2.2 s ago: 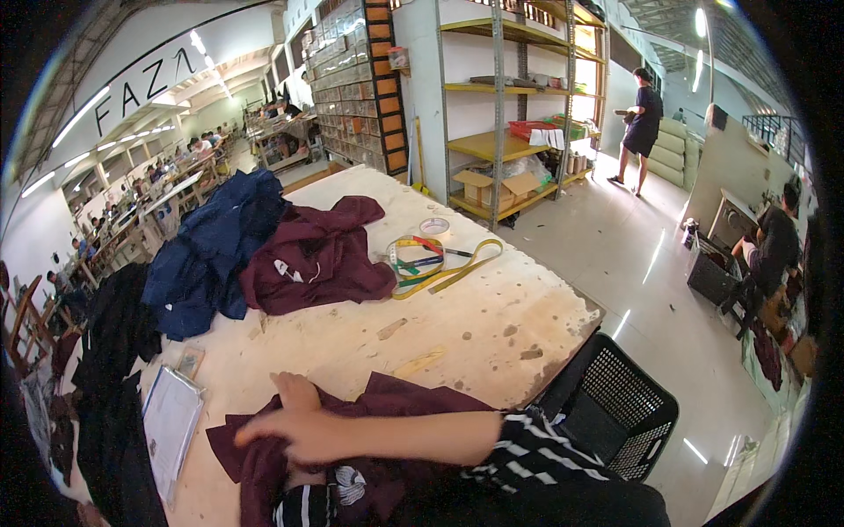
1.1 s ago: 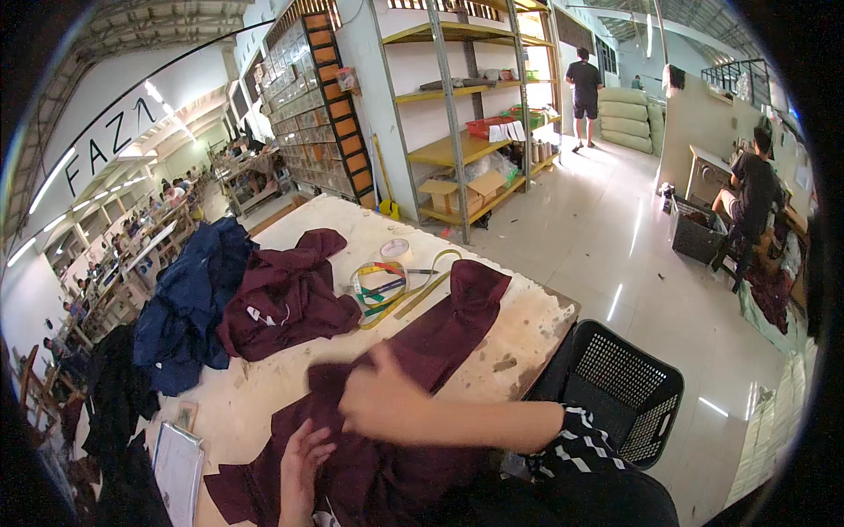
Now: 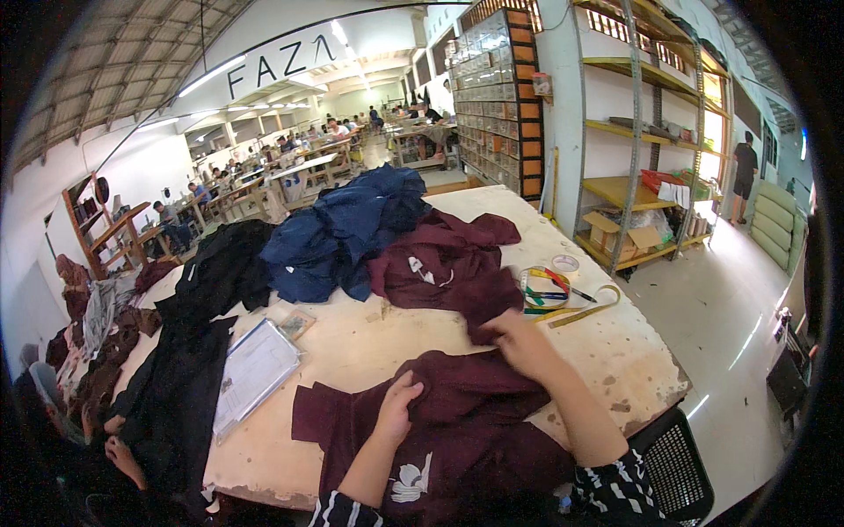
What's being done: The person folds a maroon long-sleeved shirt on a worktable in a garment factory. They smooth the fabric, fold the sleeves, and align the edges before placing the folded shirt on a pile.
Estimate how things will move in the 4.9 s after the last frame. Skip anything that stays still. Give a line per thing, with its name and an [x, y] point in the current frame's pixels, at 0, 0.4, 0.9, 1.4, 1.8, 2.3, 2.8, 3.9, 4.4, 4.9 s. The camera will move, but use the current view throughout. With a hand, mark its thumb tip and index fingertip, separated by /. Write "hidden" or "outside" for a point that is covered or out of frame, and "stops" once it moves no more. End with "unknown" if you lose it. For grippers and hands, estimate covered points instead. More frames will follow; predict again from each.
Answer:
left hand: [416, 385]/[422, 371] [424, 409]/[434, 397] [421, 402]/[434, 396] [433, 406]/[442, 398] [416, 368]/[412, 362] [427, 404]/[432, 393] [423, 384]/[424, 373] [387, 377]/[388, 366] [432, 398]/[432, 375] [417, 381]/[408, 362]
right hand: [499, 341]/[485, 326] [445, 402]/[445, 380] [442, 413]/[445, 397] [449, 395]/[449, 379] [457, 405]/[448, 389] [460, 410]/[449, 399] [459, 416]/[446, 401] [491, 393]/[481, 363] [451, 411]/[442, 377] [462, 373]/[457, 381]

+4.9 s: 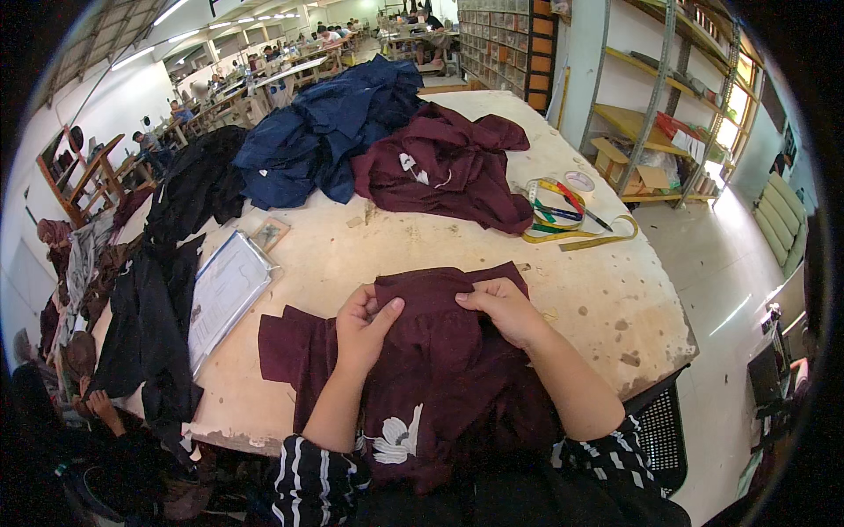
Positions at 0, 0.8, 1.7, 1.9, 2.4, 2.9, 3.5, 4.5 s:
maroon long-sleeved shirt with white flower: [433, 385] [431, 382] [433, 381] [445, 369] [449, 328] [469, 305] [449, 273] [413, 309]
left hand: [402, 304]/[390, 280] [396, 310]/[384, 297] [399, 320]/[399, 311] [408, 330]/[406, 309] [408, 370]/[396, 330] [288, 290]/[282, 266] [270, 309]/[263, 276] [332, 410]/[317, 417]
right hand: [456, 297]/[450, 305] [469, 306]/[456, 293] [516, 295]/[504, 298] [641, 275]/[649, 235] [509, 242]/[502, 226] [528, 259]/[515, 241] [527, 254]/[519, 237] [534, 256]/[525, 240]

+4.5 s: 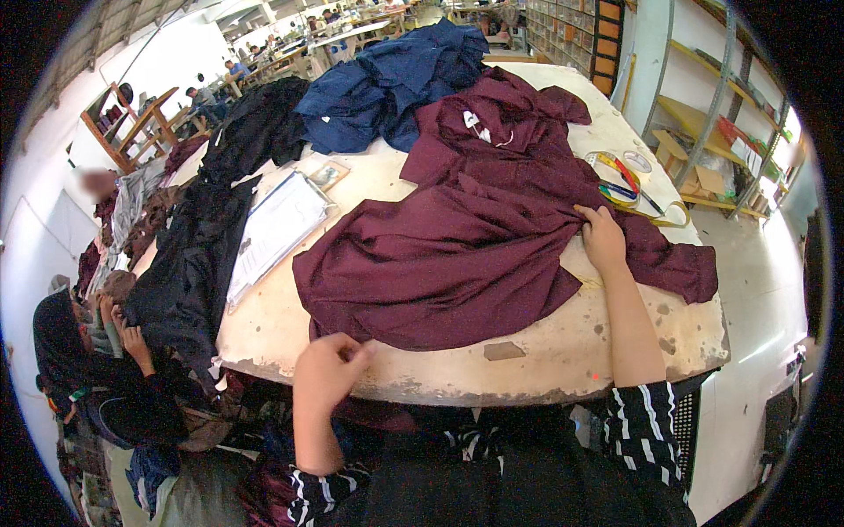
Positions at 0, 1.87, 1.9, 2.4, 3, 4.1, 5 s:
maroon long-sleeved shirt with white flower: [464, 257] [450, 253] [451, 255] [477, 242] [467, 227] [456, 234] [447, 243]
left hand: [369, 346]/[352, 352] [361, 382]/[354, 370] [355, 369]/[345, 356] [382, 359]/[379, 352] [343, 191]/[348, 186] [350, 352]/[344, 345] [330, 325]/[312, 342]
right hand: [587, 226]/[580, 209] [432, 334]/[429, 325] [435, 339]/[431, 331] [439, 322]/[437, 311] [428, 327]/[427, 316] [481, 275]/[487, 267] [459, 311]/[458, 300]

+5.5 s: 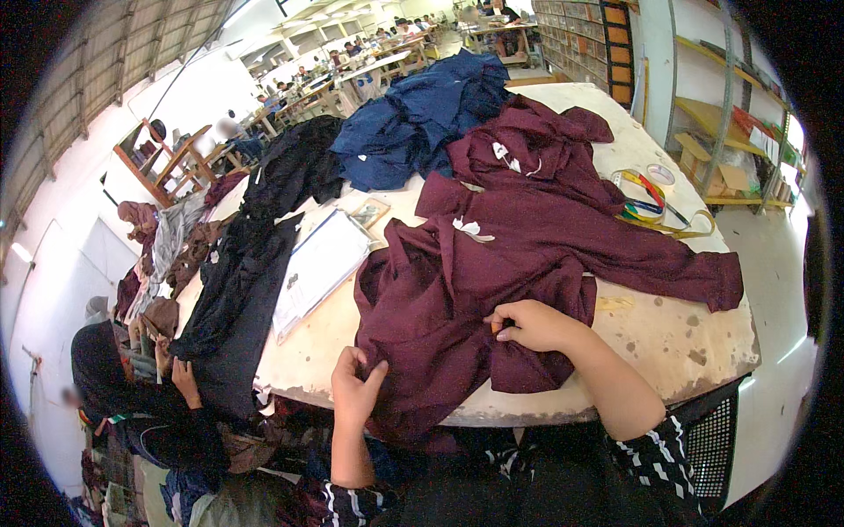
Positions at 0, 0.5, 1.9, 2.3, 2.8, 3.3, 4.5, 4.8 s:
maroon long-sleeved shirt with white flower: [477, 277] [491, 272] [535, 326] [532, 328] [536, 329] [525, 331] [549, 269] [541, 287]
left hand: [377, 366]/[365, 366] [403, 382]/[392, 378] [337, 312]/[336, 304] [343, 339]/[342, 333] [379, 361]/[379, 356] [377, 350]/[375, 342] [510, 407]/[524, 372] [471, 301]/[468, 280]
right hand: [498, 338]/[496, 329] [436, 393]/[428, 383] [686, 274]/[685, 246] [677, 269]/[704, 266] [680, 284]/[696, 282] [681, 280]/[696, 279] [606, 139]/[590, 122] [538, 258]/[550, 242]

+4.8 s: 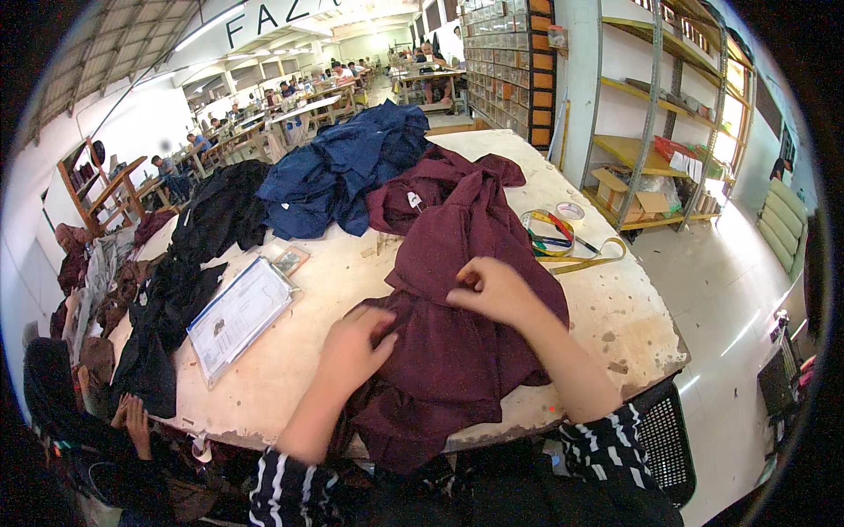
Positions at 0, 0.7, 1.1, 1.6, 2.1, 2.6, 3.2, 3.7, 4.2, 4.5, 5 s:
maroon long-sleeved shirt with white flower: [459, 323] [483, 306] [490, 298] [487, 295] [484, 298] [472, 304] [495, 296] [469, 300] [480, 301] [459, 311] [481, 295]
left hand: [392, 339]/[389, 320] [263, 251]/[263, 236] [249, 344]/[243, 331] [244, 380]/[244, 377] [251, 382]/[254, 378] [340, 363]/[338, 357] [403, 355]/[398, 353] [323, 335]/[323, 324] [352, 391]/[348, 371] [344, 387]/[345, 376] [336, 349]/[331, 349]
right hand: [455, 297]/[466, 282] [565, 254]/[566, 246] [572, 267]/[571, 259] [578, 274]/[578, 267] [573, 280]/[569, 274] [487, 301]/[481, 282] [418, 372]/[408, 342] [514, 275]/[507, 263] [525, 277]/[511, 255] [481, 304]/[474, 296] [499, 362]/[494, 359]

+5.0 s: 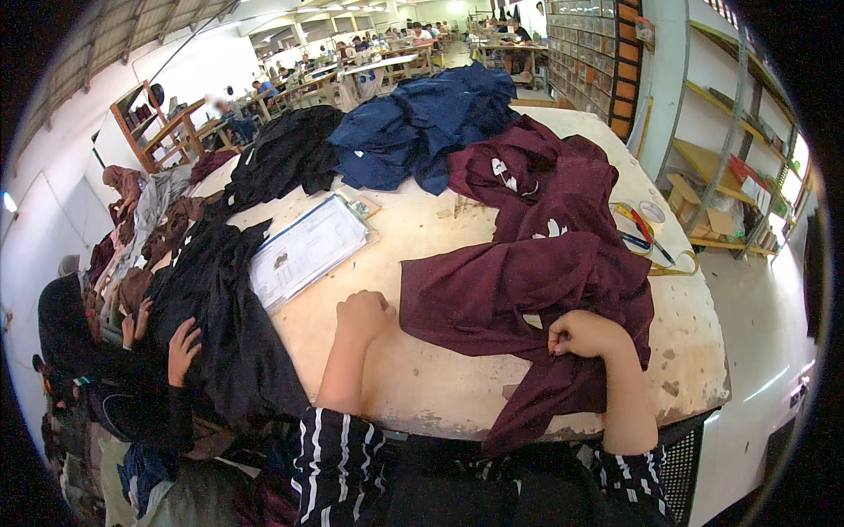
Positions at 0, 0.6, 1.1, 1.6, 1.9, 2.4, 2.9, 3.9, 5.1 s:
maroon long-sleeved shirt with white flower: [551, 279] [555, 277] [562, 269] [568, 278] [572, 279] [560, 283] [550, 304] [571, 270] [528, 283]
left hand: [390, 313]/[383, 312] [413, 267]/[412, 268] [458, 315]/[464, 298] [494, 351]/[498, 361] [490, 349]/[492, 358] [353, 366]/[365, 382] [476, 323]/[460, 303] [369, 292]/[365, 291] [299, 287]/[303, 281]
right hand: [556, 354]/[552, 350] [551, 348]/[547, 344] [544, 311]/[541, 303] [512, 352]/[516, 345] [515, 347]/[517, 340] [585, 273]/[586, 262] [504, 239]/[489, 222] [505, 251]/[499, 245] [578, 245]/[576, 238]

